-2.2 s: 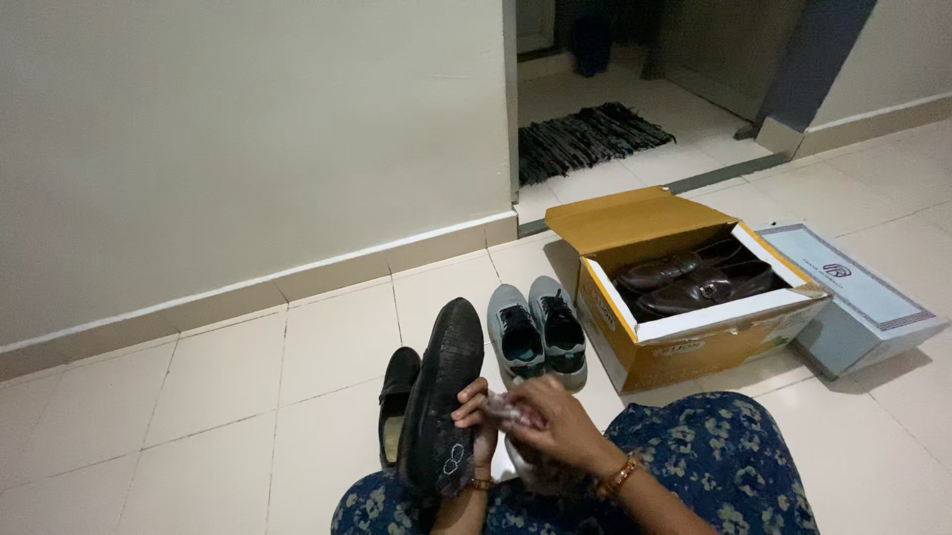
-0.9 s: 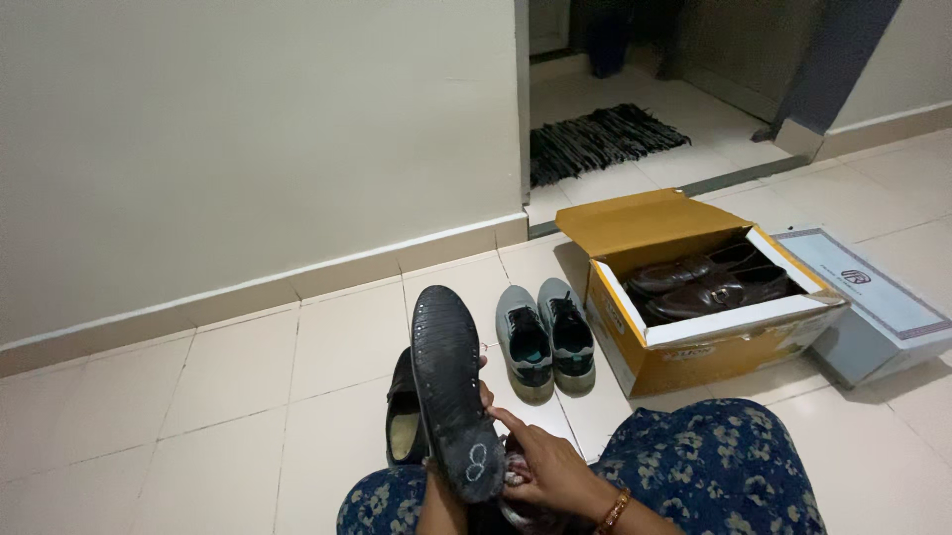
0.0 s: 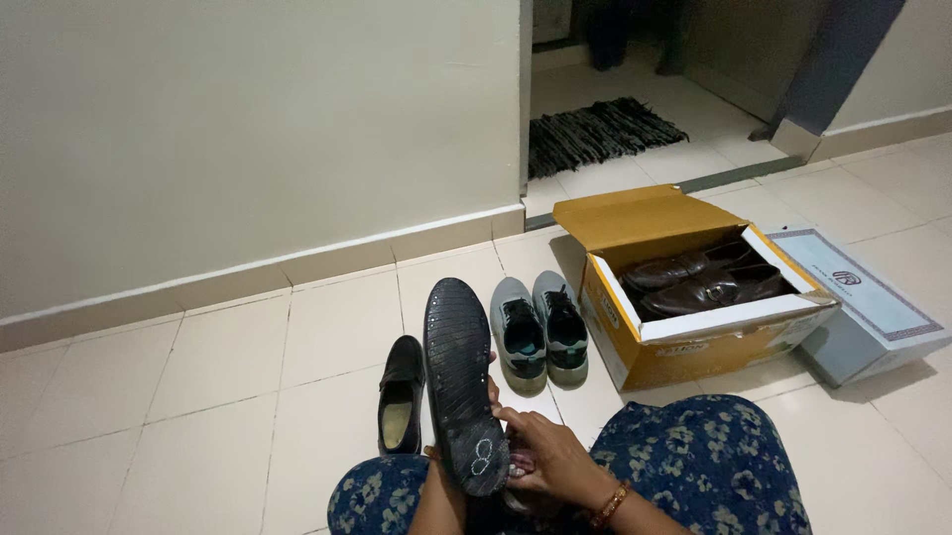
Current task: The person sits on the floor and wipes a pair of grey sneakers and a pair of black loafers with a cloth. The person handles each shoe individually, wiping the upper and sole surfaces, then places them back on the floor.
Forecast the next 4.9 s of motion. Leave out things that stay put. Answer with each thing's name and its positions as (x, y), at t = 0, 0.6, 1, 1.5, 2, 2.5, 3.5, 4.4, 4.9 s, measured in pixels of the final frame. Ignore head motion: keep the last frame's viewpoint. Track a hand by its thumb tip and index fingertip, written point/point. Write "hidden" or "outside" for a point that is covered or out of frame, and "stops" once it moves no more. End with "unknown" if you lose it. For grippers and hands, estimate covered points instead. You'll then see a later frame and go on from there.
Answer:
black loafer: (463, 386) (464, 383) (463, 379) (475, 377) (490, 422) (500, 385) (485, 393) (491, 386) (527, 379)
pink checked cloth: (521, 471) (531, 473) (540, 471) (566, 394) (517, 373) (539, 389) (534, 425) (555, 412) (576, 413)
left hand: (462, 377)/(490, 359) (455, 376)/(472, 380) (451, 381)/(459, 374) (456, 384)/(464, 374) (486, 395)/(488, 379) (484, 391)/(488, 374) (491, 389)/(502, 373) (484, 389)/(488, 374) (505, 380)/(501, 368)
right hand: (503, 482)/(496, 408) (511, 460)/(506, 401) (519, 461)/(518, 411) (574, 388)/(585, 360) (527, 397)/(515, 371) (536, 376)/(534, 344) (524, 408)/(515, 385) (556, 391)/(547, 382) (561, 396)/(564, 368)

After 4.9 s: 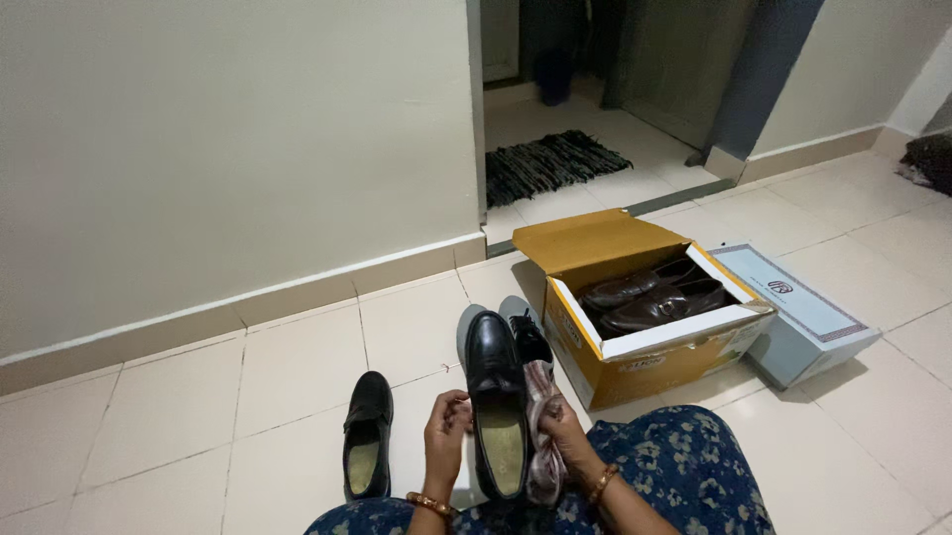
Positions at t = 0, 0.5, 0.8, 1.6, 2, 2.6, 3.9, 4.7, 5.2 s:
black loafer: (497, 401) (471, 412) (488, 420) (479, 413) (482, 435) (432, 407) (432, 377) (417, 384) (417, 384)
black loafer: (367, 435) (367, 435) (367, 435) (367, 435) (367, 435) (367, 435) (367, 435) (372, 425) (392, 418)
pink checked cloth: (546, 431) (528, 434) (540, 369) (501, 470) (462, 404) (530, 455) (527, 447) (531, 455) (532, 438)
left hand: (475, 403)/(470, 392) (439, 399)/(481, 390) (467, 403)/(503, 403) (446, 396)/(456, 398) (444, 408)/(467, 398) (389, 400)/(404, 398) (424, 384)/(399, 365) (406, 440)/(386, 436) (421, 422)/(392, 399)
right hand: (530, 415)/(532, 387) (520, 418)/(514, 398) (535, 365)/(545, 335) (499, 522)/(488, 512) (484, 434)/(479, 404) (548, 476)/(538, 456) (533, 450)/(530, 440) (542, 458)/(537, 446) (548, 443)/(540, 422)

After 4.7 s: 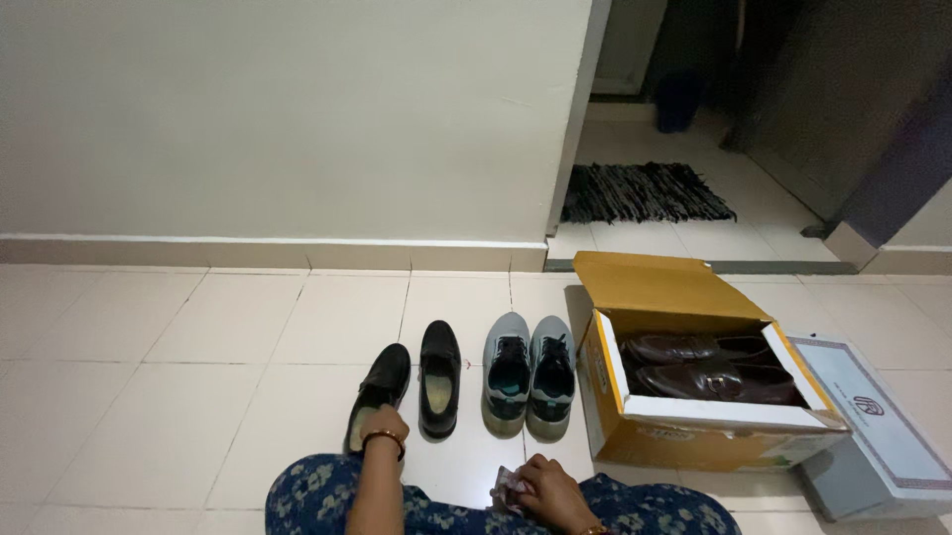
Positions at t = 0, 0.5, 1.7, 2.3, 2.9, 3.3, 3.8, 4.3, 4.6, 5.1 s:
black loafer: (378, 398) (396, 400) (449, 401) (455, 397) (479, 413) (426, 389) (480, 414) (436, 394) (423, 394) (474, 425)
pink checked cloth: (509, 489) (515, 473) (471, 422) (460, 461) (495, 416) (438, 463) (507, 415) (447, 469) (443, 482) (507, 411)
left hand: (401, 425)/(386, 414) (418, 414)/(400, 382) (436, 417)/(464, 411) (429, 409)/(462, 407) (474, 431)/(493, 425) (397, 398)/(420, 387) (475, 436)/(490, 417) (419, 405)/(437, 396) (404, 401)/(421, 385) (469, 430)/(492, 422)
right hand: (518, 498)/(519, 483) (530, 485)/(528, 460) (470, 432)/(483, 398) (469, 458)/(475, 425) (491, 426)/(513, 390) (436, 507)/(445, 455) (508, 417)/(523, 384) (448, 495)/(458, 449) (449, 505)/(451, 463) (507, 415)/(519, 387)

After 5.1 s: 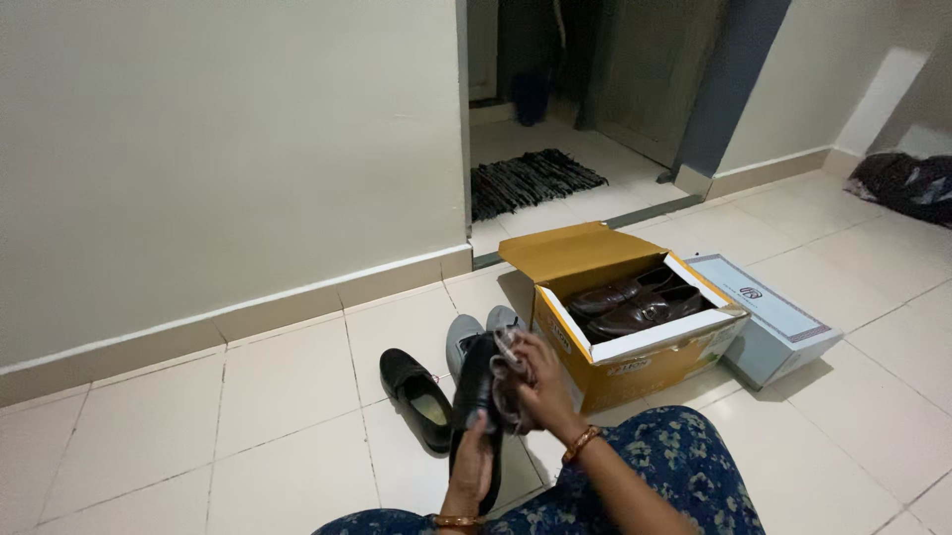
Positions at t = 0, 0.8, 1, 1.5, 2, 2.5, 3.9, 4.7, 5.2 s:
pink checked cloth: (509, 379) (505, 387) (522, 372) (514, 386) (510, 389) (507, 390) (518, 375) (510, 398) (495, 427)
left hand: (478, 413)/(493, 400) (473, 413)/(504, 408) (485, 416)/(511, 407) (480, 415)/(511, 411) (482, 417)/(507, 417) (482, 418)/(495, 417) (482, 423)/(488, 435) (448, 416)/(466, 401) (433, 410)/(452, 395)
right hand: (509, 382)/(512, 353) (511, 439)/(503, 404) (524, 415)/(519, 381) (516, 439)/(510, 403) (511, 439)/(508, 403) (508, 437)/(504, 406) (514, 417)/(512, 387) (510, 404)/(519, 372) (498, 425)/(503, 399)

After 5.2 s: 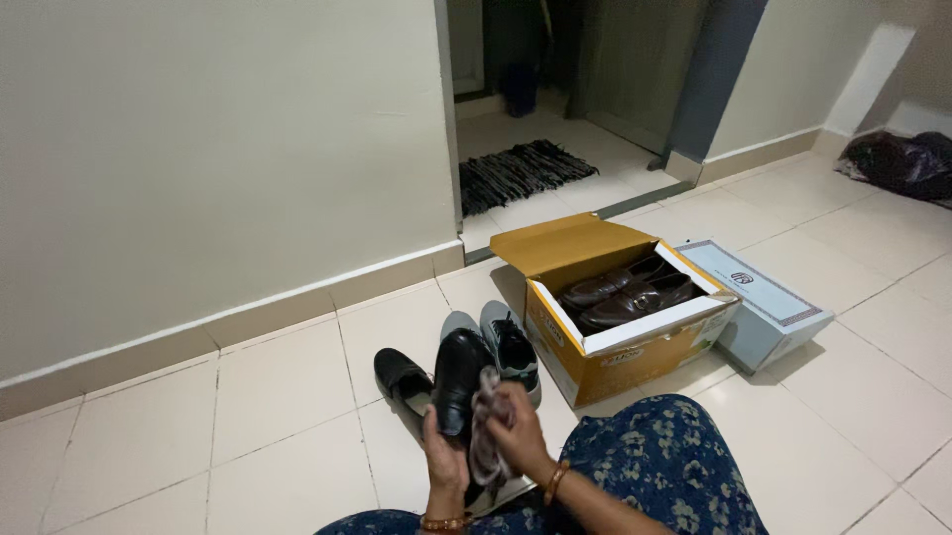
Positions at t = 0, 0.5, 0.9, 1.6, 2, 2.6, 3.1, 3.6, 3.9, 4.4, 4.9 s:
black loafer: (458, 401) (459, 406) (453, 400) (451, 407) (456, 407) (460, 439) (470, 436) stops
pink checked cloth: (488, 424) (491, 393) (475, 440) (491, 392) (490, 408) (510, 382) (516, 364) (490, 402) (482, 405) (531, 382) (495, 391)
left hand: (426, 408)/(445, 393) (443, 414)/(459, 401) (430, 409)/(450, 400) (447, 413)/(460, 402) (453, 414)/(462, 403) (514, 441)/(508, 438) (524, 442)/(522, 435) (528, 448)/(520, 439) (529, 448)/(524, 434) (534, 446)/(528, 428) (531, 449)/(527, 441)
right hand: (491, 421)/(496, 395) (489, 410)/(494, 379) (475, 467)/(477, 435) (484, 423)/(490, 389) (488, 438)/(491, 406) (514, 404)/(506, 371) (521, 401)/(505, 356) (490, 442)/(479, 414) (480, 447)/(467, 409) (527, 393)/(522, 368) (495, 420)/(481, 398)

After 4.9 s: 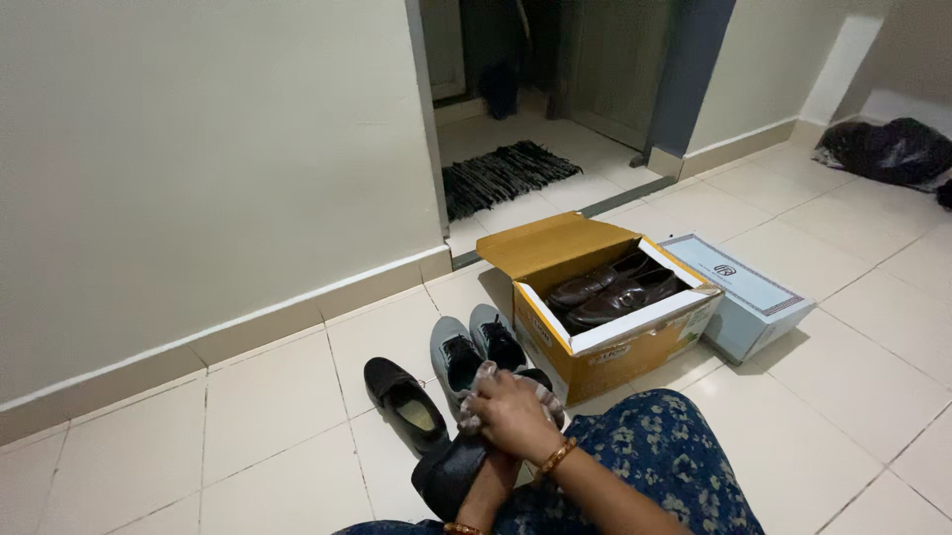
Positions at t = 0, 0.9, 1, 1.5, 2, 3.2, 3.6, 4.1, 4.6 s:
black loafer: (469, 446) (471, 434) (467, 436) (472, 432) (461, 418) (480, 419) (453, 423) (402, 416) (400, 424)
pink checked cloth: (483, 395) (512, 364) (499, 374) (510, 357) (496, 421) (525, 469) (491, 384) (437, 423) (447, 429)
left hand: (524, 452)/(521, 444) (518, 444)/(502, 458) (513, 442)/(504, 439) (522, 444)/(495, 440) (501, 438)/(495, 432) (445, 402)/(444, 388) (422, 408)/(448, 400) (378, 425)/(376, 416) (390, 427)/(369, 432)
right hand: (484, 424)/(470, 403) (511, 392)/(510, 371) (506, 411)/(493, 390) (518, 389)/(512, 361) (499, 445)/(495, 420) (506, 427)/(495, 404) (497, 386)/(490, 352) (452, 483)/(433, 441) (454, 481)/(439, 443)

